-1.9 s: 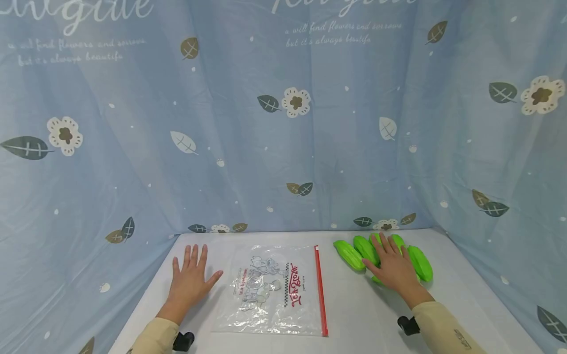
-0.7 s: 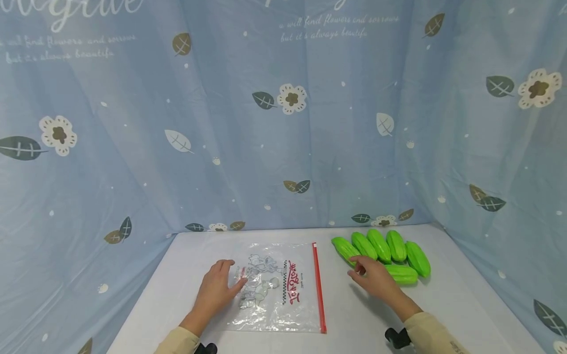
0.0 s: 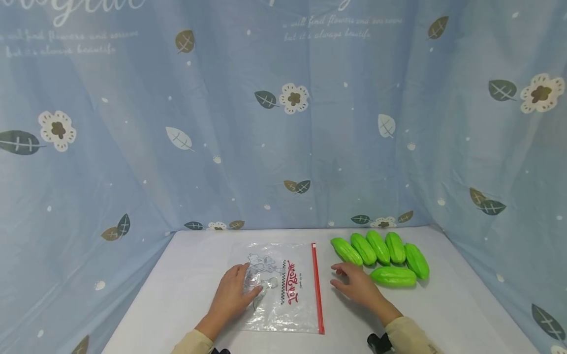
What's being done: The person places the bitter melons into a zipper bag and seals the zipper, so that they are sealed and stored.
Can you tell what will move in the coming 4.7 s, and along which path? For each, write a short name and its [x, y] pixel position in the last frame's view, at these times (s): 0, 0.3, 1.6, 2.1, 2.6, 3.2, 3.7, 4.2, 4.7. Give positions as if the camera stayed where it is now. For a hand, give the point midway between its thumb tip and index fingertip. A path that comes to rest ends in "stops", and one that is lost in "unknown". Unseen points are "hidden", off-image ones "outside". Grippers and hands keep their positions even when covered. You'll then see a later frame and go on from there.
left hand: [251, 278] [255, 279] [298, 277] [305, 274] [308, 271] [307, 276] [310, 281] [306, 276] [307, 284]
right hand: [329, 279] [324, 280] [314, 285] stops

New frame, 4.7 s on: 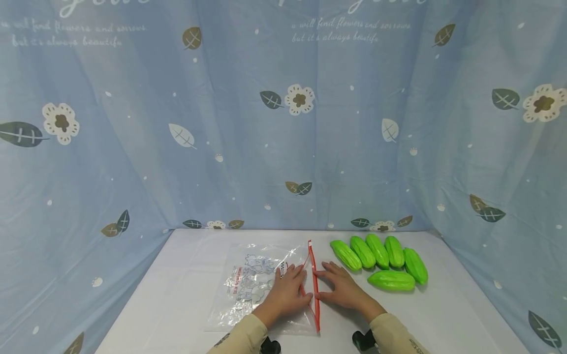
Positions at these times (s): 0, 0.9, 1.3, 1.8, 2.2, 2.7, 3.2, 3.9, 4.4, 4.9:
left hand: [306, 286] [294, 265] [294, 271] [296, 274] [297, 277] unknown
right hand: [311, 286] [312, 288] [312, 287] [312, 287] [312, 287] [315, 285] [326, 285] [343, 287] [359, 288] [378, 282]

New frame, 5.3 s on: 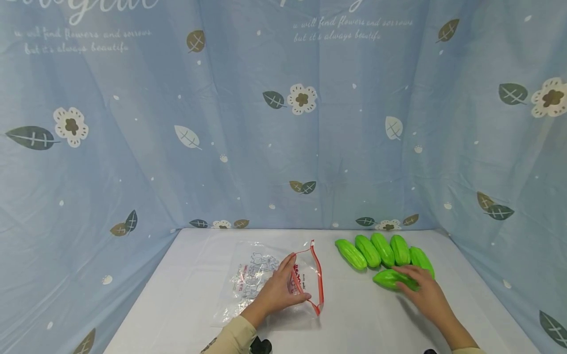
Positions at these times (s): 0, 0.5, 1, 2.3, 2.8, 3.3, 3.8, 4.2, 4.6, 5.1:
green bitter melon: [396, 280] [396, 281] [393, 282] [371, 291] [356, 292] [346, 288] [342, 286] [342, 286] [342, 285] [334, 284]
right hand: [394, 278] [398, 280] [396, 282] [370, 291] [354, 293] [342, 289] [339, 287] [339, 287] [339, 286] [332, 287]

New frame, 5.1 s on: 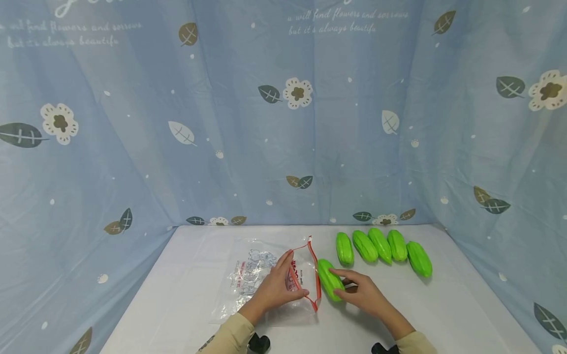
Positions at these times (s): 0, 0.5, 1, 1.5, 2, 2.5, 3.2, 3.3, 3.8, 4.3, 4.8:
green bitter melon: [330, 280] [320, 281] [315, 279] [311, 277] [305, 276] stops
right hand: [329, 283] [318, 282] [312, 278] [308, 276] [303, 277] [301, 277] [300, 278] [301, 277] [300, 277] [301, 277] [315, 274]

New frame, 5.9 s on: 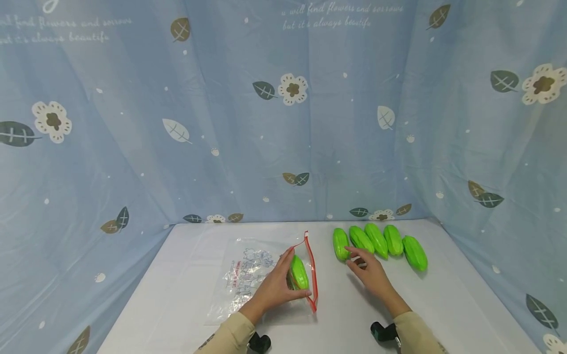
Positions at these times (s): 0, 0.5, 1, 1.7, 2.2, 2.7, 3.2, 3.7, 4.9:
green bitter melon: [341, 245] [341, 245] [340, 245] [341, 248] [340, 261] [341, 269] [341, 269] [341, 273] [341, 276]
right hand: [344, 258] [345, 250] [342, 243] [340, 249] [339, 262] [339, 271] [338, 267] [339, 270] [339, 273]

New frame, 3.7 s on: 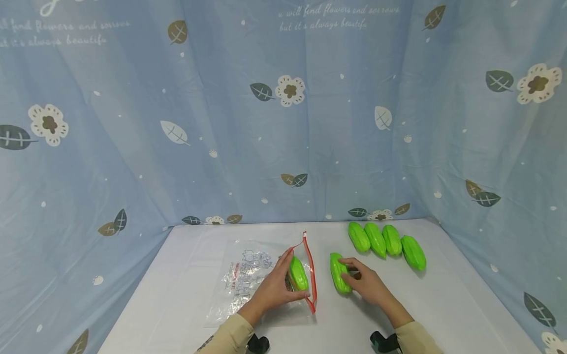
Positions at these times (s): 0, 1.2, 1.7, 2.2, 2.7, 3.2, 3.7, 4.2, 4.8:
green bitter melon: [340, 273] [340, 276] [339, 276] [334, 275] [327, 275] [320, 275] [316, 273] [312, 272] [308, 272]
right hand: [337, 270] [338, 273] [337, 273] [331, 273] [325, 273] [316, 274] [312, 270] [308, 269] [306, 269]

